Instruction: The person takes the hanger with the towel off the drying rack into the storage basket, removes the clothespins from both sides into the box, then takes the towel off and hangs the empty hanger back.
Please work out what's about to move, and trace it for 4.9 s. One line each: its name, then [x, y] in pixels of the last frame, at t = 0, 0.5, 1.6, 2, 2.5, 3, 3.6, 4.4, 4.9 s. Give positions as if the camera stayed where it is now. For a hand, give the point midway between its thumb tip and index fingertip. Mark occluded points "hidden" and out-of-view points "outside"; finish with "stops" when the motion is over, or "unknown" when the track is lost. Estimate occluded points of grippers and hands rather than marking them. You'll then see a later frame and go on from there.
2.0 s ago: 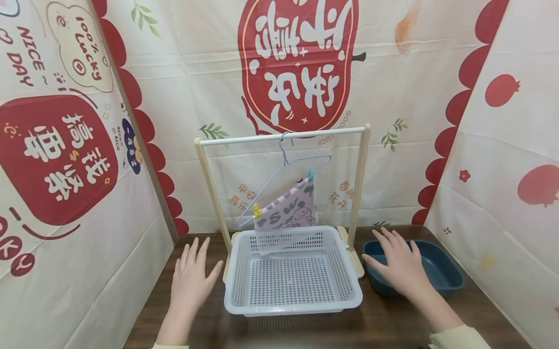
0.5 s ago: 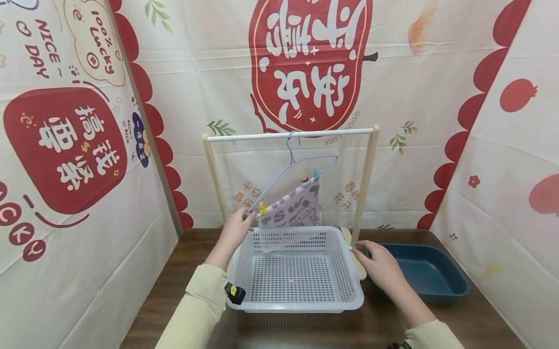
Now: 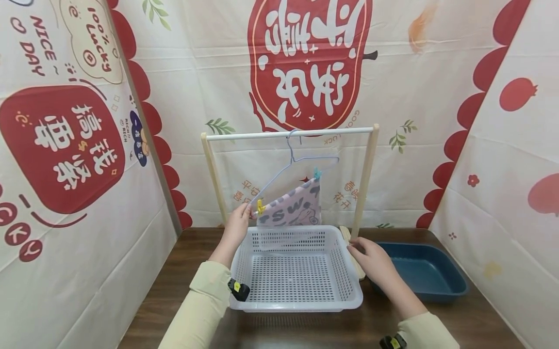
light blue wire hanger: [293, 161] [293, 151] [287, 143] [285, 152] [287, 167] [291, 185] [296, 200] [301, 208] [297, 209]
pink towel with gray letters: [291, 211] [293, 207] [292, 210] [293, 231] [289, 243] [291, 263] [294, 271] [294, 276] [292, 277]
yellow clothespin: [260, 207] [260, 199] [250, 200] [245, 208] [242, 225] [242, 240] [245, 252] [249, 258] [245, 260]
teal clothespin: [317, 174] [320, 166] [328, 164] [330, 176] [332, 195] [336, 214] [338, 229] [341, 238] [339, 240]
left hand: [261, 210] [260, 203] [247, 200] [240, 210] [239, 223] [239, 238] [242, 249] [245, 254] [242, 254]
right hand: [357, 245] [355, 240] [358, 226] [357, 226] [358, 228] [356, 229] [357, 228] [354, 232] [350, 236]

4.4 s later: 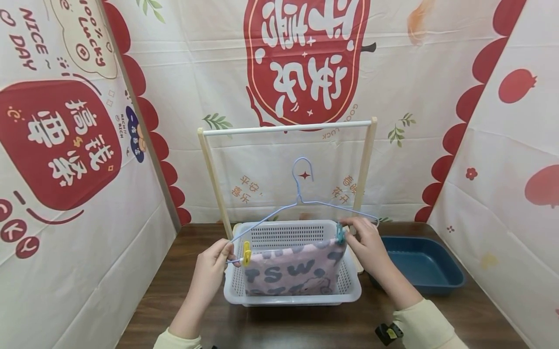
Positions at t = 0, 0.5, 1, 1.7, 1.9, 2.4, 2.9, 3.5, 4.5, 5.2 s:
light blue wire hanger: [300, 203] [295, 204] [297, 204] [290, 201] [287, 200] [284, 197] [286, 197] [286, 197] [287, 194] [291, 197]
teal clothespin: [340, 233] [337, 234] [340, 235] [350, 233] [356, 232] [374, 240] [384, 250] hidden hidden hidden
right hand: [352, 226] [349, 230] [350, 231] [360, 227] [364, 226] [371, 236] [385, 247] [396, 257] [387, 249] [351, 252]

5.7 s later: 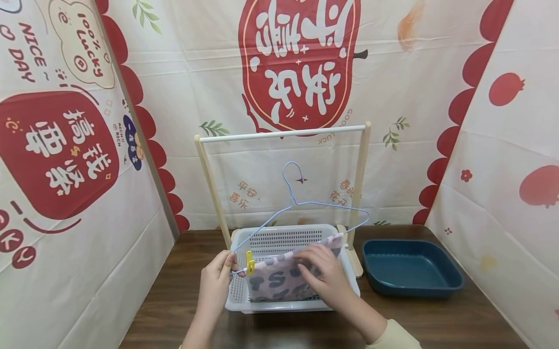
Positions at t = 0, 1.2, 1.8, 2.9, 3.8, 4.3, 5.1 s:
light blue wire hanger: [294, 204] [305, 207] [305, 209] [303, 211] [290, 209] [284, 207] [281, 207]
pink towel with gray letters: [288, 275] [307, 271] [307, 271] [309, 270] [284, 279] [282, 276] [284, 274]
yellow clothespin: [250, 263] [257, 264] [255, 265] [259, 263] [293, 255] [323, 256] [365, 257]
left hand: [245, 258] [253, 260] [250, 260] [249, 260] [239, 261] [234, 262] [232, 261]
right hand: [305, 262] [266, 260] [265, 264] [272, 260] [302, 248] [323, 253] [368, 254]

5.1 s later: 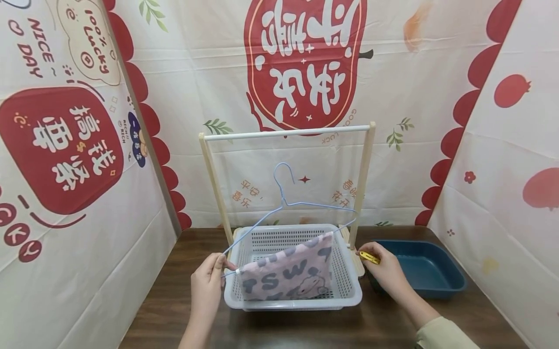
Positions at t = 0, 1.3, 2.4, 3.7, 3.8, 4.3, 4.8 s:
light blue wire hanger: [285, 206] [286, 206] [292, 204] [283, 211] [284, 211] [273, 208] [255, 202]
yellow clothespin: [369, 257] [387, 265] stops
left hand: [236, 259] [237, 259] [236, 257] [239, 267] [238, 267] [234, 264] [225, 262]
right hand: [370, 255] [399, 251] [349, 241] [341, 240] stops

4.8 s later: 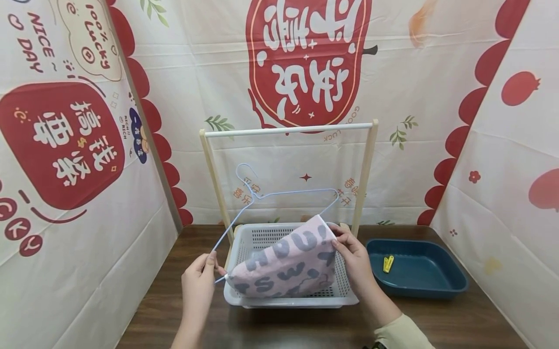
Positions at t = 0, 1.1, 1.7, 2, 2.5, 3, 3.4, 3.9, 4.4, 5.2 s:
light blue wire hanger: [255, 200] [255, 201] [251, 196] [245, 194] [228, 191] [228, 189] [242, 184] [252, 164] [258, 151] [261, 164]
pink towel with gray letters: [286, 264] [297, 261] [294, 253] [294, 250] [294, 247] [295, 276] stops
left hand: [224, 259] [224, 262] [223, 260] [219, 259] [208, 258] [209, 256] [218, 246] [227, 219] [231, 203] [233, 209]
right hand: [340, 241] [348, 233] [322, 241] [323, 242] [331, 238] [333, 236] [335, 239] [331, 249] [330, 252] [327, 254]

